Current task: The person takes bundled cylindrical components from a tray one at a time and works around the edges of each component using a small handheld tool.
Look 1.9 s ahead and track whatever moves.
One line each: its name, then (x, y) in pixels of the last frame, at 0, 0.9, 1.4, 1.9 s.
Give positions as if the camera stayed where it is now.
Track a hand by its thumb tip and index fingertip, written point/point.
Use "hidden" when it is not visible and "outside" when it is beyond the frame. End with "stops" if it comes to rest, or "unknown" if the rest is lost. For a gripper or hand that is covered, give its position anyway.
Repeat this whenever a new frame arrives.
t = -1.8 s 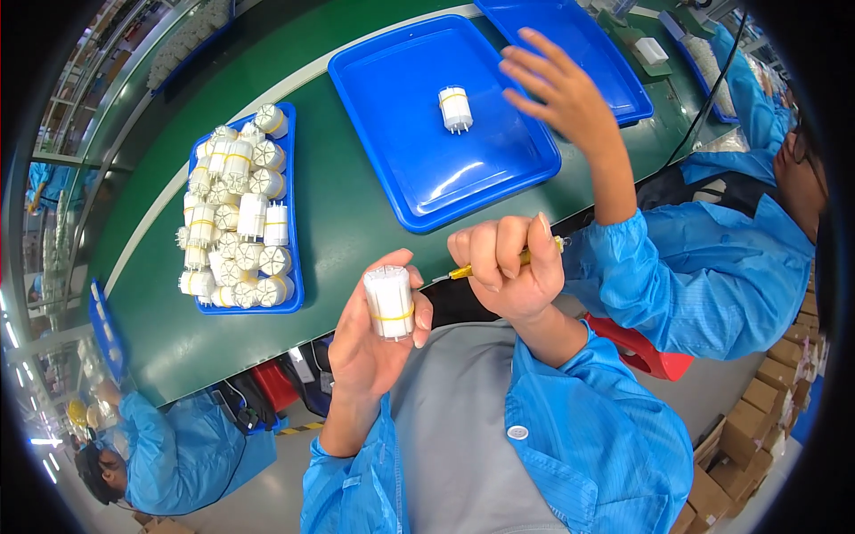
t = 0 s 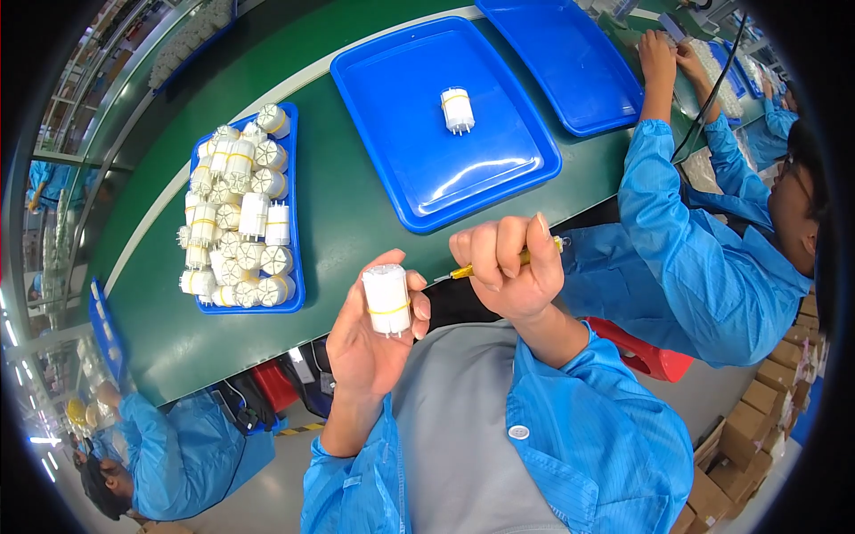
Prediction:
white cylindrical bundle with yellow band: (387, 299) (213, 227) (223, 209) (223, 209)
left hand: (355, 280)/(396, 250) (220, 222)/(193, 204) (373, 151)/(356, 115) (464, 121)/(443, 86)

